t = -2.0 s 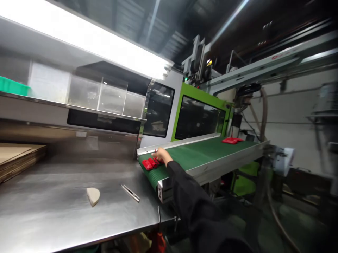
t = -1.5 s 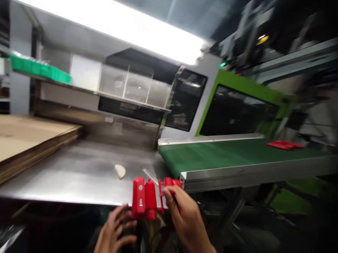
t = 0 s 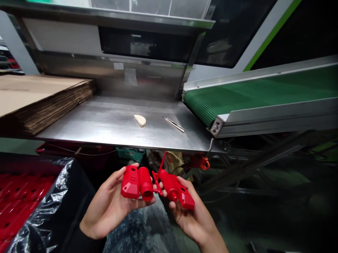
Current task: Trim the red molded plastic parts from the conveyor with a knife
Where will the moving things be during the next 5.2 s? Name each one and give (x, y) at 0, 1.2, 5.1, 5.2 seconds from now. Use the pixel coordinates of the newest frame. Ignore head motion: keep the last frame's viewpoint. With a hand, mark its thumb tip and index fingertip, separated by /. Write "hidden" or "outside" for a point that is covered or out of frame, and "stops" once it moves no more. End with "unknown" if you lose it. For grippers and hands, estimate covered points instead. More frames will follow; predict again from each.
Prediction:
red molded plastic part: (137, 183) (139, 209) hidden hidden
red molded plastic part: (177, 191) (175, 205) (155, 123) (155, 123)
slim metal knife: (174, 124) (174, 124) (165, 120) (168, 119)
thin red plastic sprue: (158, 177) (160, 208) hidden hidden
left hand: (126, 170)/(138, 164) (118, 178)/(143, 173) unknown
right hand: (176, 178)/(164, 178) (176, 205)/(165, 189) (167, 111)/(171, 110) (167, 111)/(171, 110)

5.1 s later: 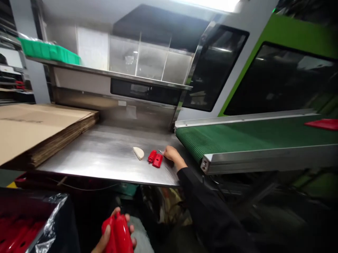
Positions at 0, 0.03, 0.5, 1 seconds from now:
red molded plastic part: hidden hidden (118, 230) (119, 246)
slim metal knife: (161, 153) (164, 152) (157, 173) (132, 244)
right hand: (163, 146)/(166, 145) (163, 146)/(166, 145) outside/(134, 229) outside/(130, 238)

